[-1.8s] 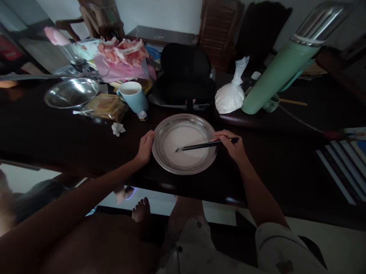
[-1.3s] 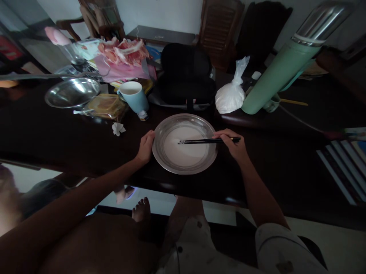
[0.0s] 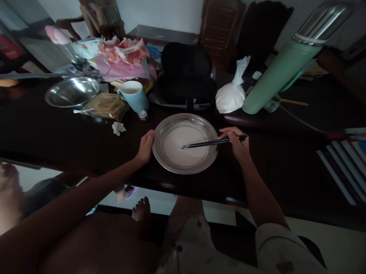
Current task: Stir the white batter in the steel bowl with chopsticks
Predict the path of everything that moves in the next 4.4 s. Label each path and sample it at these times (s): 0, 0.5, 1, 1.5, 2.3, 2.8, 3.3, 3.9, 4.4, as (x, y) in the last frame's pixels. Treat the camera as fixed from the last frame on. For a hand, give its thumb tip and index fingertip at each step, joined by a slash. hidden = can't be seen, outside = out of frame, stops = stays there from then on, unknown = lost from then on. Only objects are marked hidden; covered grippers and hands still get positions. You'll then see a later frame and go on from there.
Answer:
right hand: (227, 131)/(219, 132) (228, 131)/(218, 133) (225, 132)/(218, 137) (227, 133)/(219, 141) (225, 133)/(218, 141) (230, 131)/(220, 140) (231, 131)/(221, 142) (223, 135)/(215, 141) (227, 132)/(218, 140)

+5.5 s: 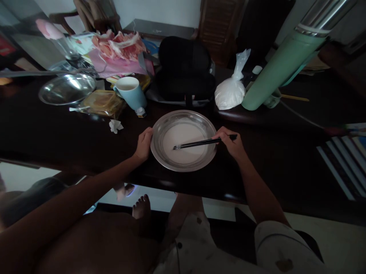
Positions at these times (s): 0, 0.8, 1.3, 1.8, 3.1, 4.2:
pair of black chopsticks: (205, 142) (208, 143) (206, 140) (211, 138) (214, 139) (209, 138)
right hand: (221, 132)/(214, 140) (225, 130)/(217, 140) (222, 131)/(215, 139) (226, 129)/(217, 138) (229, 127)/(220, 137) (224, 129)/(216, 138)

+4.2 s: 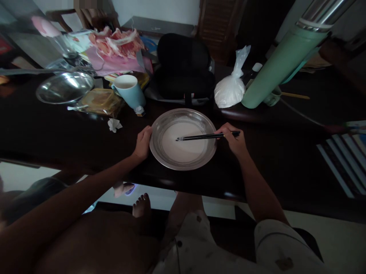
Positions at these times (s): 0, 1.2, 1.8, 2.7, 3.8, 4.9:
right hand: (223, 127)/(216, 136) (221, 128)/(214, 137) (230, 124)/(220, 135) (229, 125)/(219, 137) (225, 126)/(217, 135) (222, 129)/(215, 137)

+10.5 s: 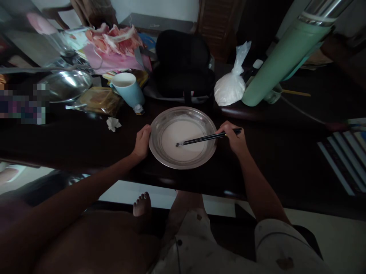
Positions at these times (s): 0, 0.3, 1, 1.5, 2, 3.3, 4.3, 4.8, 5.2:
pair of black chopsticks: (209, 138) (211, 133) (204, 136) (204, 135) (205, 135) (205, 137) (213, 132) (219, 134) (214, 132)
right hand: (224, 125)/(216, 134) (227, 122)/(218, 132) (220, 127)/(213, 134) (221, 127)/(213, 134) (221, 127)/(214, 134) (222, 127)/(214, 134) (229, 121)/(218, 130) (234, 119)/(221, 132) (229, 117)/(218, 130)

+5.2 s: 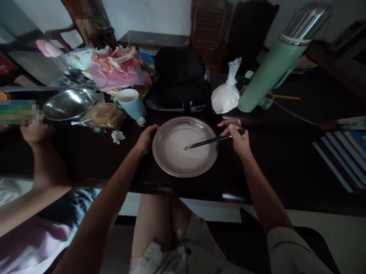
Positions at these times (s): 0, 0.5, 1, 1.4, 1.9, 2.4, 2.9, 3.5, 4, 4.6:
left hand: (157, 126)/(159, 131) (166, 122)/(162, 127) (166, 123)/(162, 128) (165, 122)/(162, 127) stops
right hand: (227, 126)/(219, 137) (222, 119)/(217, 131) (220, 127)/(216, 136) (231, 122)/(222, 131) (224, 124)/(218, 132) (220, 126)/(216, 133) (222, 125)/(217, 131) (229, 122)/(221, 127) (222, 125)/(216, 130) (225, 123)/(219, 128)

